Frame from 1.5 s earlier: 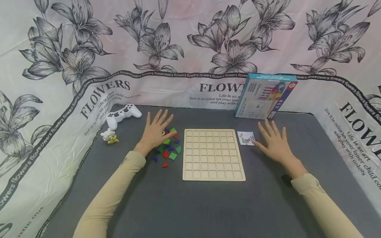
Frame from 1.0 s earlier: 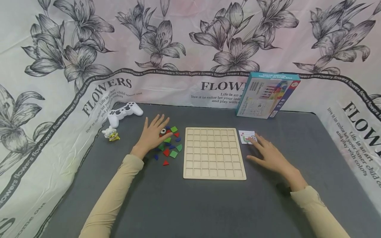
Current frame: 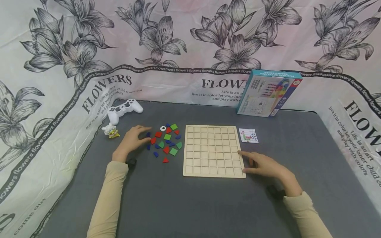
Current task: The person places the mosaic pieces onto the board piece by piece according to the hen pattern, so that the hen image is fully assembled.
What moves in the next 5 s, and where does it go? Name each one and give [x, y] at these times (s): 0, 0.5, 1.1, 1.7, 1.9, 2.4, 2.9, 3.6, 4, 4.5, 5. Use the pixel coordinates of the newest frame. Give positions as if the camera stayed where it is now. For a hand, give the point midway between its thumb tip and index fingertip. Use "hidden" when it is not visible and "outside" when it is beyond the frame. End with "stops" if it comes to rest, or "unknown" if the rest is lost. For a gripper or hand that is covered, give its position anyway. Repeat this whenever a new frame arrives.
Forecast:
red quarter-circle mosaic piece: [153, 141] [153, 141] [154, 140] [160, 139] [167, 138] [182, 138] [191, 138] [196, 136] stops
left hand: [155, 134] [157, 140] [157, 141] [164, 140] [170, 139] [186, 139] [194, 139] [200, 134] [200, 133] [202, 135] [203, 135]

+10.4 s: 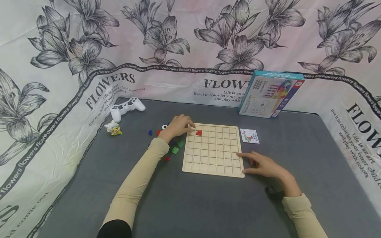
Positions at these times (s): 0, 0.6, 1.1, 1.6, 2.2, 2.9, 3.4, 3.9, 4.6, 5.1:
white round eye mosaic piece: [164, 127] [164, 127] [164, 127] [165, 127] [165, 127] [169, 127] [178, 130] [190, 134] [194, 137] [196, 137]
left hand: [197, 130] [177, 127] [170, 127] [171, 126] [170, 127] [174, 127] [184, 131] [195, 135] [200, 137] [200, 138]

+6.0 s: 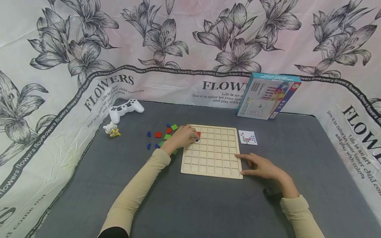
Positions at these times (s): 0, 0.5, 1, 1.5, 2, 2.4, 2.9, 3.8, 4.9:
red triangle mosaic piece: [165, 160] [165, 160] [165, 160] [165, 160] [165, 160] [166, 159] [173, 156] [189, 141] [191, 140]
left hand: [201, 141] [190, 138] [178, 140] [172, 150] [167, 160] [168, 159] [177, 155] [192, 141] [194, 140]

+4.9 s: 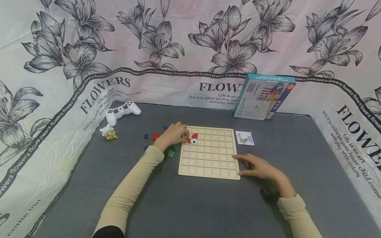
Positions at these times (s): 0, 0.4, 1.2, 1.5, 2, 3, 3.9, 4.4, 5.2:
light green square mosaic piece: [171, 129] [171, 129] [171, 129] [171, 129] [171, 129] [177, 136] [191, 145] [192, 148] [194, 148]
left hand: [191, 141] [190, 138] [176, 131] [173, 130] [175, 129] [181, 136] [194, 145] [196, 147] [188, 145]

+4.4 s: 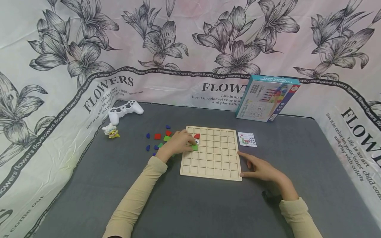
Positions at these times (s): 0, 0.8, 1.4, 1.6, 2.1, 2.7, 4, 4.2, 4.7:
light green square mosaic piece: [167, 138] [167, 138] [167, 138] [167, 138] [167, 139] [173, 140] [194, 154] stops
left hand: [198, 147] [190, 145] [177, 140] [172, 138] [170, 138] [176, 139] [197, 153] [198, 154] [199, 156]

